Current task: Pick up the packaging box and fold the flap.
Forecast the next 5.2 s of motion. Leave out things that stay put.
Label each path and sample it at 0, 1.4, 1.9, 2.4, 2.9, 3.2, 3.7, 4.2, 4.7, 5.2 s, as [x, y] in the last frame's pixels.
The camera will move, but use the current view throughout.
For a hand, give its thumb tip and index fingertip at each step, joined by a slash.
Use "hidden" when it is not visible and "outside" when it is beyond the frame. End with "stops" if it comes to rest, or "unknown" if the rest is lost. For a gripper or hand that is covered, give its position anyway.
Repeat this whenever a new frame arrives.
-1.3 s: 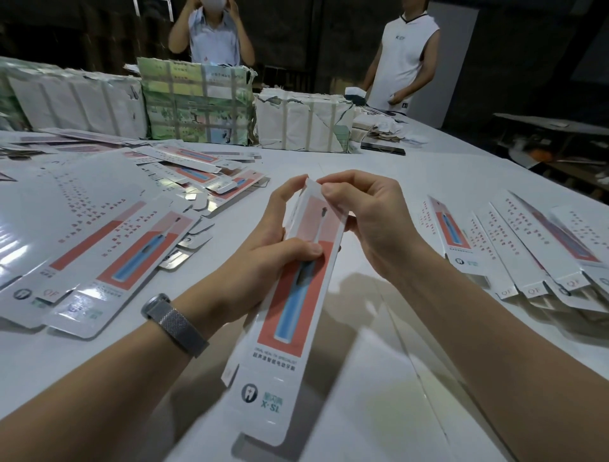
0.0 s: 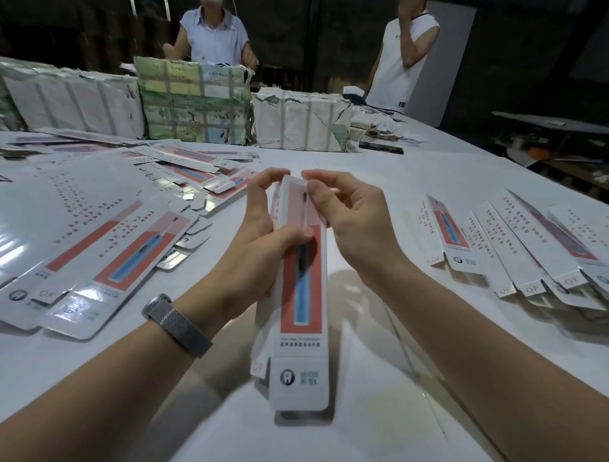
white and red toothbrush box: [301, 291] [532, 245] stops
white and red toothbrush box: [126, 267] [126, 267] [138, 270] [245, 211] [295, 266] [291, 279] [289, 268] [287, 285] [303, 275] [303, 273]
left hand: [307, 230]/[292, 176] [275, 230]/[294, 221] [191, 250]/[186, 228] [235, 161]/[255, 128] [310, 199]/[334, 192] [315, 224]/[281, 189] unknown
right hand: [312, 183]/[304, 177] [382, 190]/[376, 190] [280, 237]/[274, 238] [317, 191]/[314, 197] [320, 178]/[319, 158] [335, 185]/[322, 151] [317, 189]/[312, 179] [321, 188]/[323, 211] [336, 184]/[335, 199] [315, 175]/[304, 174]

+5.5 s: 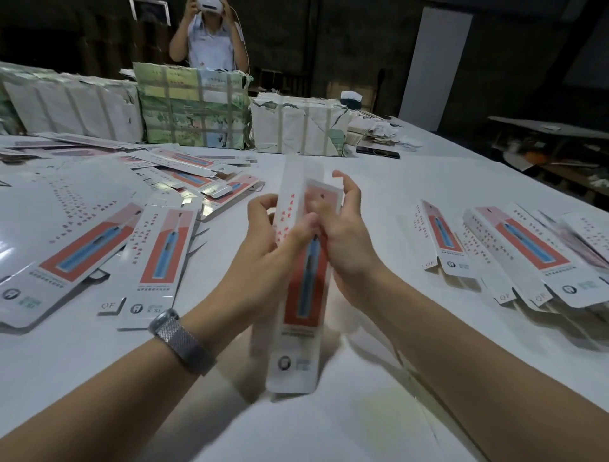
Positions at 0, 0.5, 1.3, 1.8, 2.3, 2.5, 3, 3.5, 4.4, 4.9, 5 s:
white and red toothbrush box: [303, 278] [299, 291] [298, 301] [291, 309] [288, 320] [286, 320] [282, 314] [282, 312] [271, 314] [270, 307] [269, 305]
left hand: [316, 209]/[295, 202] [305, 221]/[292, 170] [302, 212]/[287, 191] [304, 220]/[284, 183] [310, 234]/[295, 192] [310, 235]/[296, 190] [305, 232]/[299, 186] [303, 224]/[292, 199] [301, 229]/[294, 197] [290, 217]/[283, 199] [292, 221]/[285, 200]
right hand: [309, 186]/[330, 167] [312, 202]/[306, 182] [304, 206]/[309, 171] [309, 220]/[299, 189] [307, 213]/[293, 204] [307, 210]/[291, 207] [318, 200]/[294, 202] [305, 203]/[296, 203] [323, 208]/[311, 210] [315, 203]/[300, 203] [309, 205]/[301, 205]

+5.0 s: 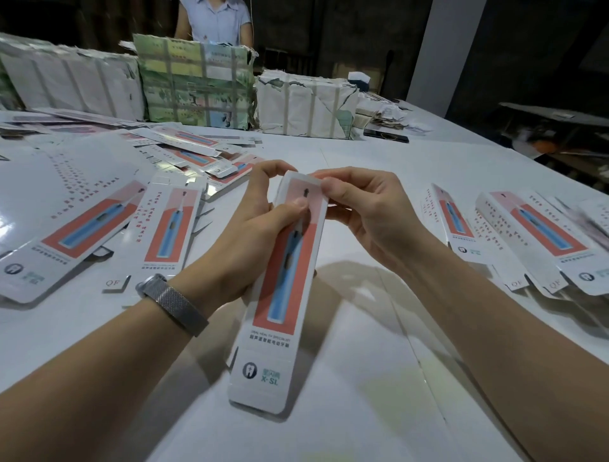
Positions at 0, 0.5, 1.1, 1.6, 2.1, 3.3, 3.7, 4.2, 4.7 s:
white and red toothbrush box: [281, 284] [277, 292] [267, 292] [269, 291] [301, 270] hidden [527, 244] stops
white and red toothbrush box: [162, 236] [162, 236] [162, 236] [162, 236] [162, 236] hidden [175, 215] [285, 192] [288, 216]
left hand: [303, 199]/[296, 177] [317, 213]/[310, 179] [311, 206]/[306, 183] [302, 207]/[303, 180] [299, 186]/[291, 164] [244, 242]/[240, 218] [228, 224]/[217, 211] [272, 183]/[285, 139] [305, 172]/[322, 161]
right hand: [320, 184]/[312, 183] [329, 194]/[328, 200] [331, 189]/[322, 197] [327, 185]/[323, 193] [306, 181]/[307, 165] [456, 167]/[448, 159] [317, 216]/[308, 215] [313, 180]/[321, 158] [324, 160]/[316, 144]

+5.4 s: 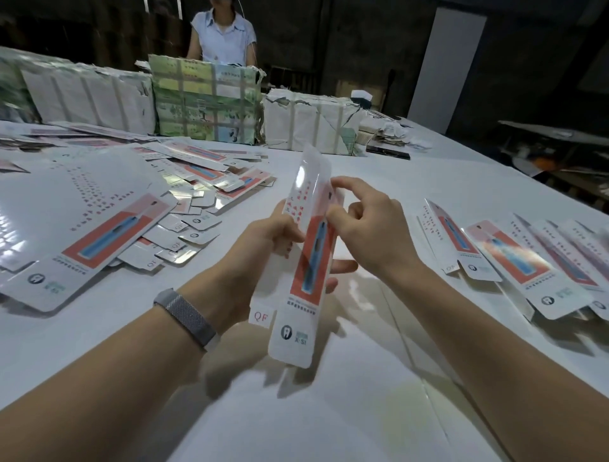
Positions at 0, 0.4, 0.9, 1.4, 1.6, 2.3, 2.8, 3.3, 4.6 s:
white and red toothbrush box: [303, 259] [301, 270] [301, 277] [311, 275] [316, 267] [333, 259] [324, 285] [322, 298] [302, 318]
left hand: [309, 239]/[318, 224] [308, 200]/[345, 239] [315, 207]/[341, 250] [322, 205]/[356, 256] [329, 202]/[360, 252] [304, 200]/[310, 210] [304, 200]/[292, 161] [307, 205]/[308, 188] [319, 228]/[321, 193]
right hand: [332, 198]/[327, 177] [336, 183]/[339, 198] [352, 183]/[342, 203] [350, 179]/[350, 210] [359, 170]/[361, 201] [319, 191]/[336, 158] [321, 191]/[321, 170] [324, 204]/[316, 198] [335, 210]/[324, 210]

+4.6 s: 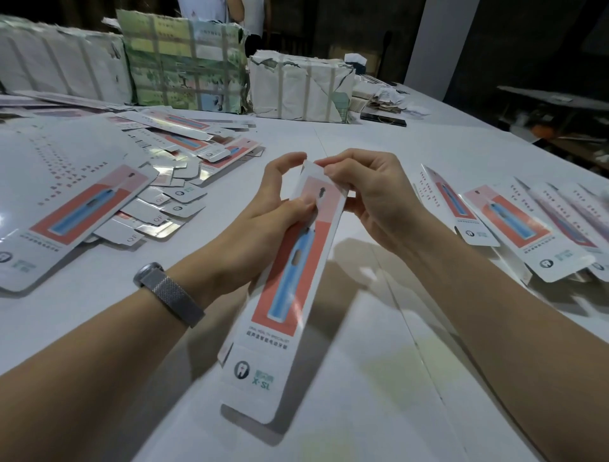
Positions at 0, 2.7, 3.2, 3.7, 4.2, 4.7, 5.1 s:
white and red toothbrush box: [285, 284] [601, 274] stops
white and red toothbrush box: [74, 213] hidden [73, 218] [274, 201] [266, 220] [275, 250] [280, 254]
left hand: [309, 193]/[310, 155] [185, 232]/[168, 204] [182, 205]/[176, 184] [264, 168]/[283, 136] [298, 157]/[333, 191] [276, 168]/[310, 196] [286, 164]/[318, 182]
right hand: [326, 174]/[315, 174] [416, 167]/[408, 166] [322, 193]/[315, 197] [331, 148]/[334, 156] [315, 163]/[323, 134] [305, 167]/[302, 143] [305, 168]/[305, 157]

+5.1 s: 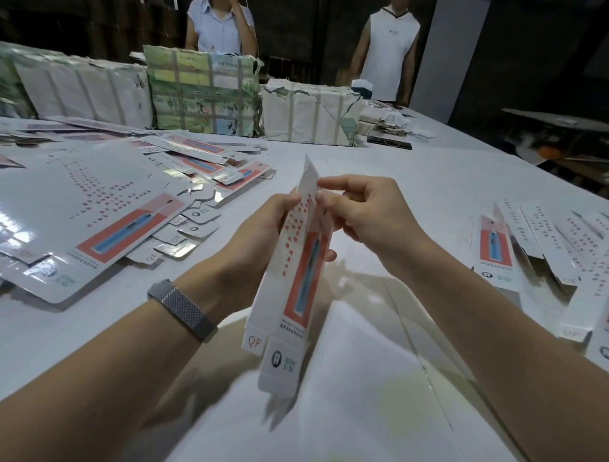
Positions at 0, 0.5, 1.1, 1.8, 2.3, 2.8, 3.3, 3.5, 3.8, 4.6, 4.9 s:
white and red toothbrush box: [293, 278] [288, 281] [304, 274] [313, 265] [306, 275] [313, 284] [313, 293] [307, 293] [305, 287] [296, 294] [290, 290]
left hand: [298, 191]/[328, 208] [311, 202]/[339, 212] [323, 208]/[343, 211] [334, 224]/[302, 151] [319, 193]/[300, 169] [314, 193]/[307, 168] [319, 208]/[310, 172] [320, 208]/[313, 171] [317, 206]/[310, 175] [312, 209]/[312, 187] [303, 210]/[305, 190]
right hand: [315, 194]/[315, 183] [326, 187]/[332, 209] [347, 180]/[361, 200] [342, 157]/[356, 152] [320, 179]/[319, 159] [322, 182]/[315, 185] [334, 203]/[332, 166] [334, 204]/[326, 170] [327, 200]/[318, 171] [337, 192]/[328, 182] [344, 184]/[317, 184]

